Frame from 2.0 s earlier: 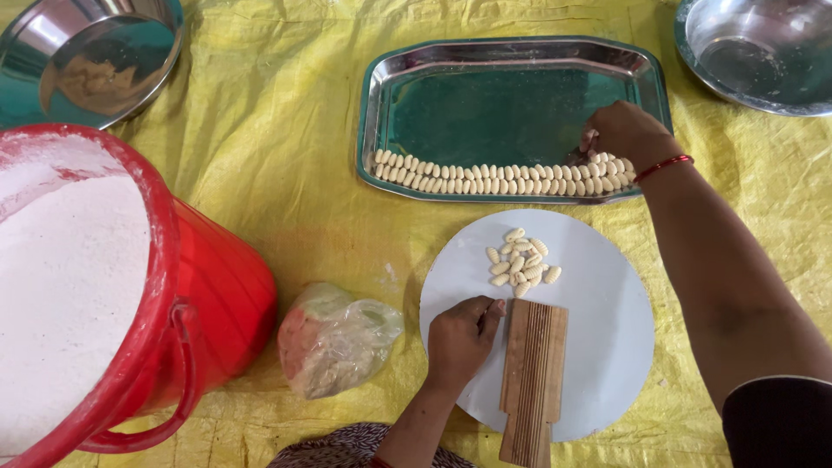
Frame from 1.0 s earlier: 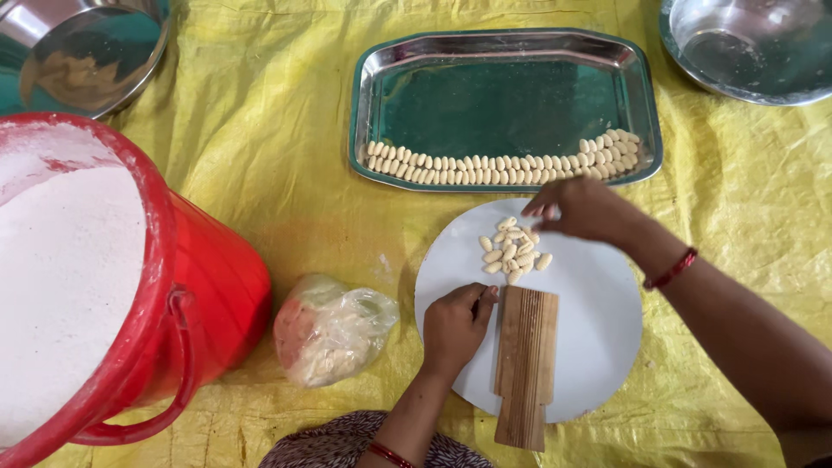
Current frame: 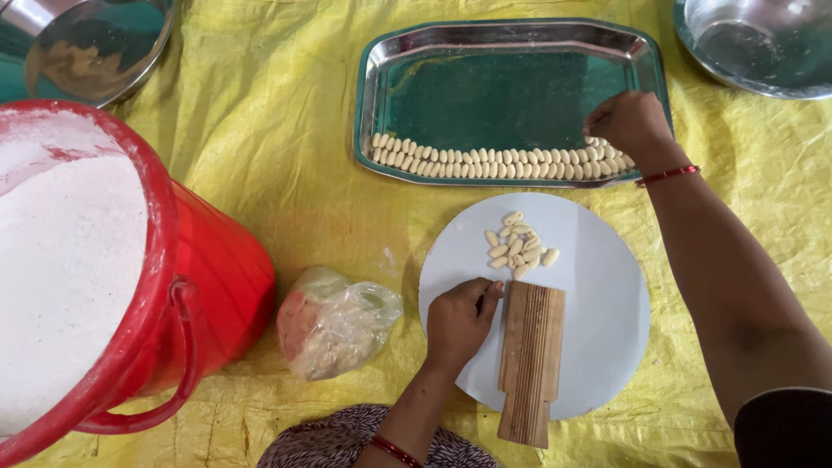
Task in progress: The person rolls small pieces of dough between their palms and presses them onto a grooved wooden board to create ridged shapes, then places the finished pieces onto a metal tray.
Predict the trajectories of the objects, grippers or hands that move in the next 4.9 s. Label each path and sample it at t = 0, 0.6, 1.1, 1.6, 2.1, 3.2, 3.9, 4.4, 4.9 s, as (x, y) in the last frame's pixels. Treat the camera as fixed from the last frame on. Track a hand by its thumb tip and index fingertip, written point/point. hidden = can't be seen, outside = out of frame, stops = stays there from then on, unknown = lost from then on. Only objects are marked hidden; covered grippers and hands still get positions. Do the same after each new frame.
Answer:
right hand: (585, 132)/(591, 123) (584, 133)/(584, 129) (600, 133)/(590, 112) (610, 136)/(585, 115) (582, 144)/(573, 134) (581, 138)/(580, 133) (606, 126)/(578, 119) (579, 140)/(574, 138) (524, 226)/(508, 212)

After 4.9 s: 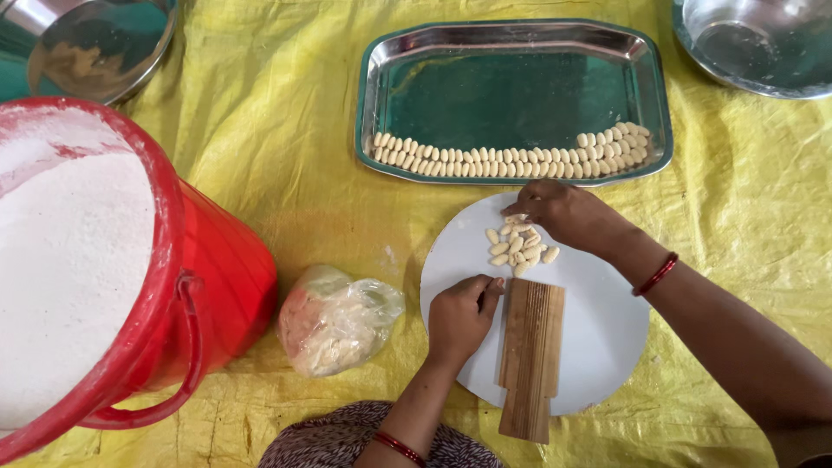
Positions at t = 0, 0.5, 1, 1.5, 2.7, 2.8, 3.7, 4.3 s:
small ridged dough piece: (515, 218) (523, 208) (573, 138) stops
small ridged dough piece: hidden hidden (519, 230) (519, 230) (522, 235) (524, 232) (561, 125) (554, 136)
right hand: (526, 227)/(510, 212) (530, 210)/(520, 197) (592, 133)/(574, 134) (582, 133)/(571, 133) (517, 247)/(516, 229) (523, 245)/(524, 225) (563, 124)/(568, 115) (563, 125)/(562, 120)

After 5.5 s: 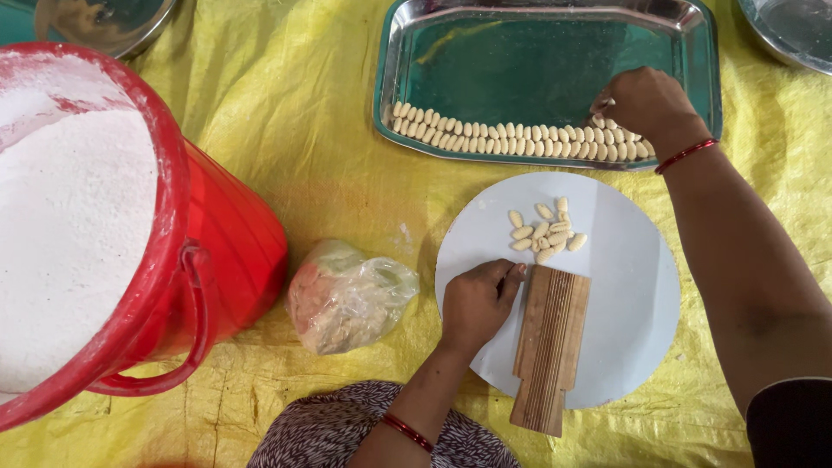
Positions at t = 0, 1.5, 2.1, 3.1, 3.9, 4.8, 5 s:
left hand: (522, 268)/(513, 274) (521, 268)/(512, 276) (522, 268)/(513, 274) (520, 265)/(511, 271) outside (598, 375)/(613, 350) (488, 274)/(479, 241)
right hand: (600, 111)/(595, 108) (582, 117)/(581, 110) (567, 115)/(581, 108) (614, 100)/(622, 91) (598, 305)/(589, 299) (585, 281)/(577, 258) (577, 268)/(590, 245)

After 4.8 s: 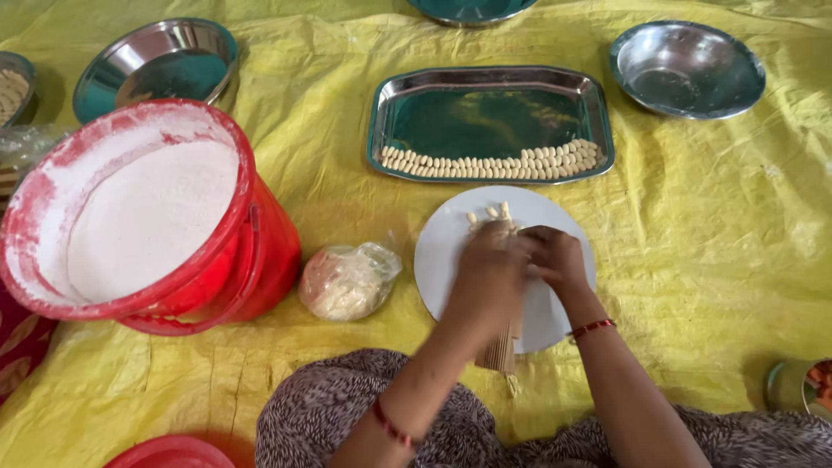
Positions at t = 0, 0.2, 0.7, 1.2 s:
small ridged dough piece: (527, 228) (528, 229) (546, 212) (529, 151)
left hand: (520, 267)/(528, 253) (459, 243)/(451, 219) (455, 224)/(453, 208) (457, 215)/(456, 208)
right hand: (531, 251)/(524, 235) (525, 243)/(532, 226) (545, 218)/(545, 207) (536, 143)/(531, 142)

